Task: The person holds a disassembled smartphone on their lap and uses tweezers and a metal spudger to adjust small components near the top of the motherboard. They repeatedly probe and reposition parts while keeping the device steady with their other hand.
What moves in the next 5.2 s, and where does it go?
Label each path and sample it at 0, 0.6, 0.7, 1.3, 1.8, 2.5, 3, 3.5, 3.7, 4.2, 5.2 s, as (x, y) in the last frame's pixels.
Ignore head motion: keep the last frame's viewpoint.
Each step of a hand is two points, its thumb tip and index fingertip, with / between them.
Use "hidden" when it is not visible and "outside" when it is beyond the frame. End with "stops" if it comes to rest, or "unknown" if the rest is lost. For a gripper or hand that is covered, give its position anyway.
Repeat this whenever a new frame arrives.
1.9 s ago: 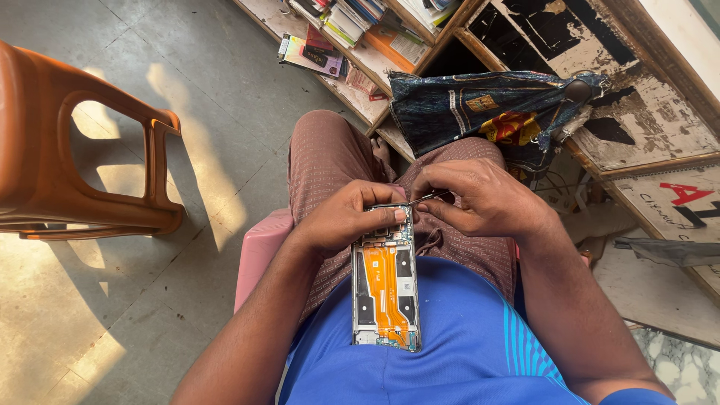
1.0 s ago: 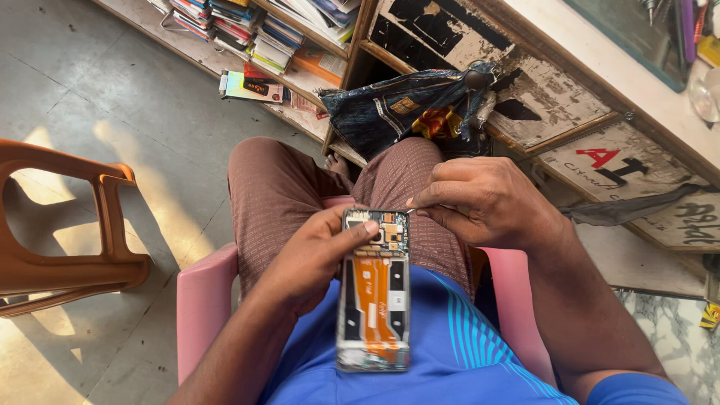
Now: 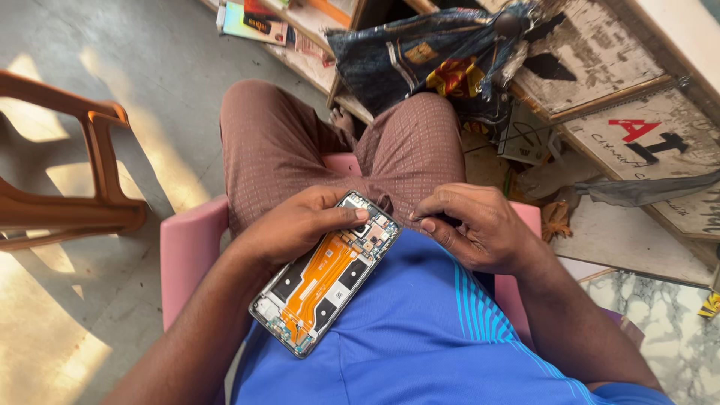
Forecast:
disassembled smartphone with orange flex cable: (325, 275) (312, 255) (310, 254) (313, 252) (322, 264) (334, 255) (352, 268) (359, 270) (360, 271) (359, 275) (360, 277)
metal tweezers: (416, 218) (413, 207) (413, 204) (431, 195) (444, 188) (504, 215) (491, 225) (484, 230) (483, 230) (487, 231) (483, 240)
left hand: (363, 216)/(373, 224) (337, 202)/(349, 208) (337, 200)/(348, 206) (338, 195)/(350, 203) (349, 196)/(365, 194) (356, 186)/(356, 179) (367, 193)/(375, 171) (385, 197)/(395, 167) (388, 200)/(400, 170) (391, 208)/(402, 182) (391, 205)/(402, 181)
right hand: (422, 225)/(420, 217) (419, 208)/(415, 208) (418, 205)/(415, 204) (438, 210)/(440, 216) (421, 188)/(429, 168) (500, 208)/(499, 171) (440, 208)/(440, 184) (435, 210)/(449, 205) (434, 210)/(448, 208) (434, 211)/(452, 217) (430, 219)/(446, 218)

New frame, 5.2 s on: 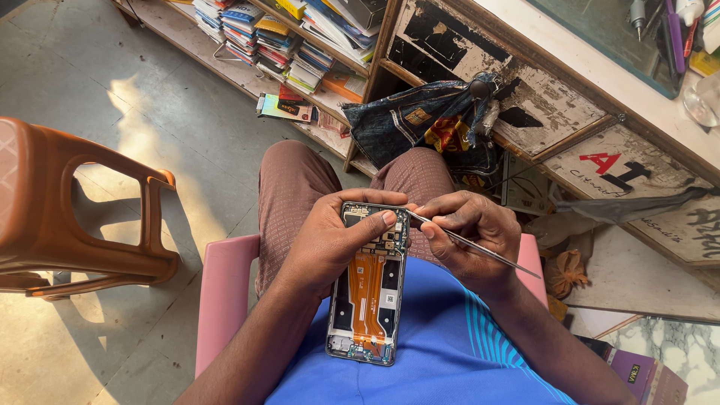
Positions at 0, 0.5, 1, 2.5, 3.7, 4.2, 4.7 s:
metal tweezers: (472, 244) (473, 233) (475, 244) (473, 246) (481, 244) (488, 241) (488, 236)

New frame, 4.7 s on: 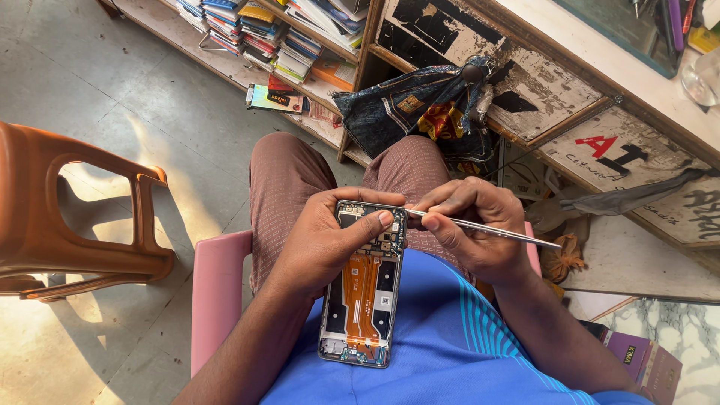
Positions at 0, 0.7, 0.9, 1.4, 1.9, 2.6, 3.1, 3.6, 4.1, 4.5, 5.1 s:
disassembled smartphone with orange flex cable: (362, 283) (364, 285) (362, 284) (364, 283) (362, 285) (349, 291) (341, 274) (345, 273) (348, 268) (353, 243) (367, 252)
metal tweezers: (481, 227) (466, 245) (461, 235) (481, 233) (481, 233) (517, 180) (616, 7) outside stops
left hand: (389, 217)/(400, 203) (389, 215)/(399, 203) (389, 216)/(399, 203) (390, 217)/(402, 203) (390, 217)/(402, 205) (370, 217)/(382, 202) (347, 205)/(357, 191) (352, 206)/(363, 193) (352, 201)/(362, 179) (338, 180)/(347, 150) (366, 185)/(383, 162)
right hand: (425, 220)/(439, 218) (410, 230)/(426, 226) (414, 226)/(430, 223) (428, 220)/(442, 220) (424, 220)/(439, 224) (456, 171)/(463, 158) outside unknown

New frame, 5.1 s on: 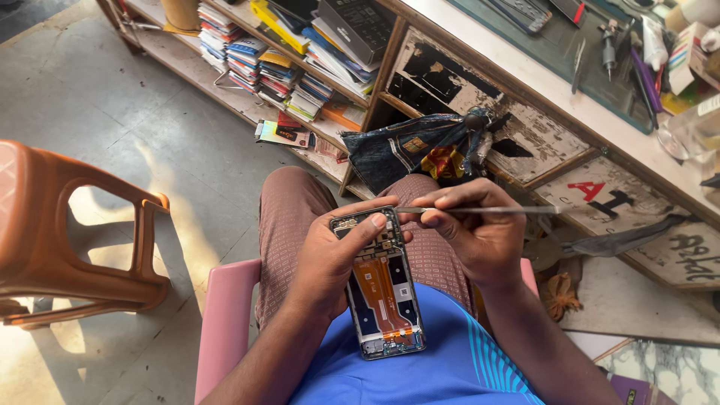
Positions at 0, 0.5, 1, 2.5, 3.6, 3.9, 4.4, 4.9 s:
long double-ended metal spudger: (481, 209) (488, 245) (490, 252) (493, 244) (496, 255) (491, 255) (479, 277) (489, 257)
left hand: (380, 218)/(394, 198) (385, 220)/(397, 201) (388, 222)/(401, 203) (389, 222)/(402, 203) (392, 227)/(404, 207) stops
right hand: (432, 217)/(444, 205) (428, 226)/(447, 225) (430, 227)/(446, 226) (436, 220)/(452, 223) (429, 229)/(449, 236) (425, 228)/(445, 234) (415, 235)/(440, 244) (424, 227)/(443, 234)

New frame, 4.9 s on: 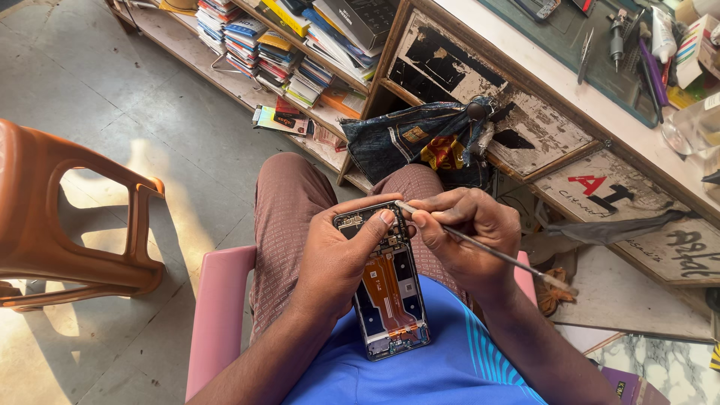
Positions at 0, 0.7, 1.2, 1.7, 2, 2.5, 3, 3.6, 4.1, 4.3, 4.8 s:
long double-ended metal spudger: (487, 247) (489, 234) (493, 238) (494, 238) (499, 231) (505, 244) (489, 232) (489, 239) (494, 227) (495, 234) (495, 226)

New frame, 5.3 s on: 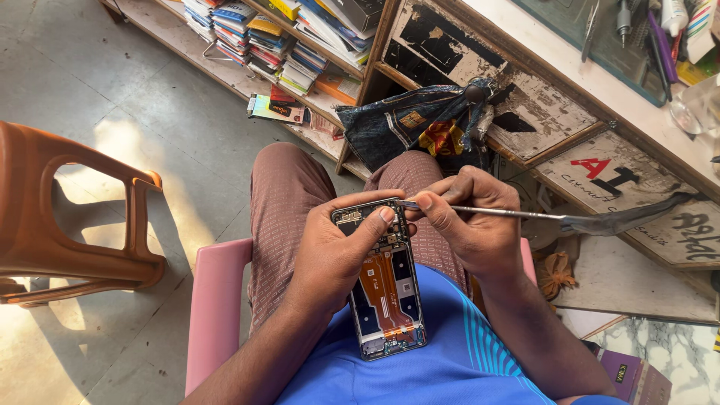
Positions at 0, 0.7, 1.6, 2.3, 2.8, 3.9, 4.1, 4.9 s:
disassembled smartphone with orange flex cable: (380, 278) (379, 278) (386, 280) (393, 282) (388, 280) (382, 277) (382, 277) (385, 294)
long double-ended metal spudger: (497, 211) (496, 214) (467, 236) (467, 216) (497, 206) (518, 228) (516, 228) (515, 203)
left hand: (388, 211)/(402, 195) (387, 211)/(401, 194) (394, 220)/(405, 194) (399, 220)/(417, 197) (390, 208)/(411, 193) (381, 201)/(400, 190) (383, 204)/(402, 192) (403, 225)/(421, 219)
right hand: (425, 200)/(440, 210) (425, 200)/(443, 209) (408, 207)/(409, 192) (420, 189)/(433, 178) (457, 173)/(444, 159) (423, 217)/(428, 201) (419, 216)/(426, 199) (427, 218)/(419, 205)

